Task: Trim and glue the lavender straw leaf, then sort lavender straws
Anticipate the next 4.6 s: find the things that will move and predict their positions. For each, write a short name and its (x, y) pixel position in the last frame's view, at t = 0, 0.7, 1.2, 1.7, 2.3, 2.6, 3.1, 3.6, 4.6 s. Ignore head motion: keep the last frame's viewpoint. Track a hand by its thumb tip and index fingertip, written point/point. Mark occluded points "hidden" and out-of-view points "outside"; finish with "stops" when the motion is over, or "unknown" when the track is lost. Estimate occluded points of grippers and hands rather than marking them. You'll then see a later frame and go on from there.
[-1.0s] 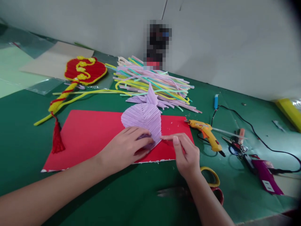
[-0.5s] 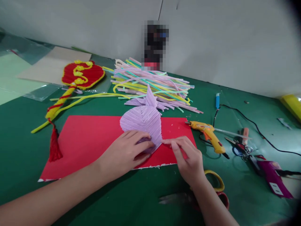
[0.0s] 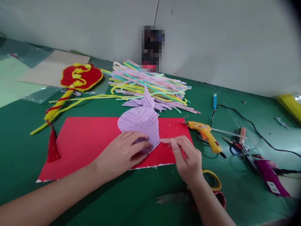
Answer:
right hand: (172, 144)/(163, 142) (171, 145)/(160, 142) (171, 143)/(162, 141) (169, 145)/(161, 143) (170, 143)/(162, 138) (162, 155)/(155, 149) (164, 150)/(157, 145) (168, 149)/(161, 145) (169, 145)/(164, 139)

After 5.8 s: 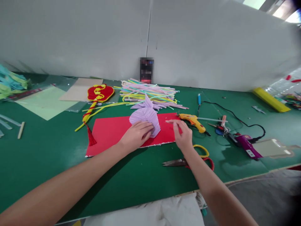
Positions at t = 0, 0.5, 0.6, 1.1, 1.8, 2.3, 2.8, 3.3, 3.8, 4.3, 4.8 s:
yellow hot glue gun: (193, 121) (191, 120) (191, 119) (198, 117) (198, 114) stops
right hand: (174, 124)/(167, 122) (195, 127)/(199, 130) (194, 127)/(199, 131) (201, 123)/(206, 127) (175, 127)/(173, 116) (174, 132)/(174, 121) (174, 127)/(173, 120) (169, 127)/(164, 128) (167, 129)/(161, 127) (169, 129)/(163, 129) (166, 131)/(161, 127)

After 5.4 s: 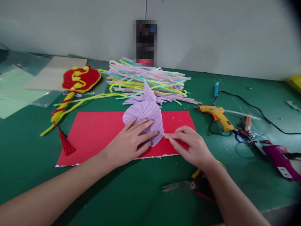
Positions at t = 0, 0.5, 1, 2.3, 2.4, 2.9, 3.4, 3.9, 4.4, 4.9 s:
right hand: (172, 140)/(165, 136) (173, 138)/(165, 133) (168, 148)/(160, 142) (167, 150)/(158, 143) (167, 150)/(159, 143) (167, 150)/(159, 146) (166, 150)/(159, 146) (166, 149)/(159, 146) (165, 150)/(158, 145) (168, 145)/(161, 140)

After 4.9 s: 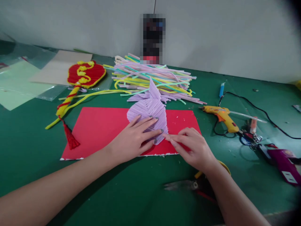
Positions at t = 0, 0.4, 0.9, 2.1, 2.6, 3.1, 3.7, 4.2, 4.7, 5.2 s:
lavender straw leaf: (149, 121) (150, 122) (148, 119) (151, 129) (151, 133) (151, 135) (150, 135) (150, 134) (150, 134) (149, 136)
left hand: (154, 140)/(162, 133) (136, 121)/(146, 111) (136, 115)/(129, 108) (139, 125)/(136, 108) (139, 123)/(136, 113) (140, 125)/(136, 113) (138, 125)/(134, 112) (138, 123)/(134, 111) (137, 123)/(134, 111) (141, 126)/(139, 114)
right hand: (172, 143)/(165, 139) (187, 126)/(181, 124) (179, 127)/(175, 127) (170, 126)/(165, 117) (170, 129)/(166, 119) (173, 126)/(171, 121) (172, 128)/(171, 122) (174, 126)/(172, 121) (173, 129)/(173, 123) (171, 126)/(170, 120)

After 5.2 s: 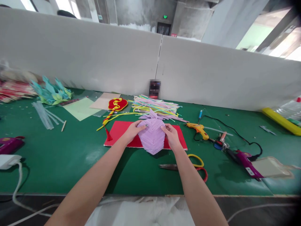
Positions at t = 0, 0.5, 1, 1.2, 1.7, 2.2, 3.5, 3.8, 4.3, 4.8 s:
yellow hot glue gun: (198, 129) (198, 129) (198, 129) (198, 129) (198, 129) (197, 127) (176, 124) (177, 125) (175, 125) (162, 140)
left hand: (148, 126)/(147, 123) (143, 119)/(148, 120) (155, 132)/(158, 129) (155, 131)/(158, 129) (154, 131)/(155, 131) (154, 130)/(155, 129) (153, 130)/(157, 127) stops
right hand: (162, 127)/(162, 126) (161, 126)/(162, 125) (159, 128)/(161, 128) (159, 128)/(160, 128) (187, 123)/(188, 123) (194, 129)/(201, 130) (173, 129)/(180, 125) (173, 129)/(180, 125) (171, 130)/(178, 125) (164, 141)/(164, 134)

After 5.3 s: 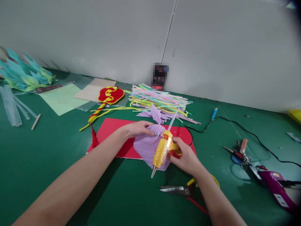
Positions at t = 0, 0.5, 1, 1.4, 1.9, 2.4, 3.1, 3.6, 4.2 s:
yellow hot glue gun: (164, 148) (181, 131) (183, 130) (183, 130) (182, 130) (182, 130) (183, 130) (184, 130) (185, 129)
right hand: (168, 154)/(168, 143) (178, 139)/(187, 133) (181, 138)/(189, 132) (181, 138)/(189, 132) (181, 138)/(188, 133) (182, 138)/(188, 133) (183, 138)/(189, 133) stops

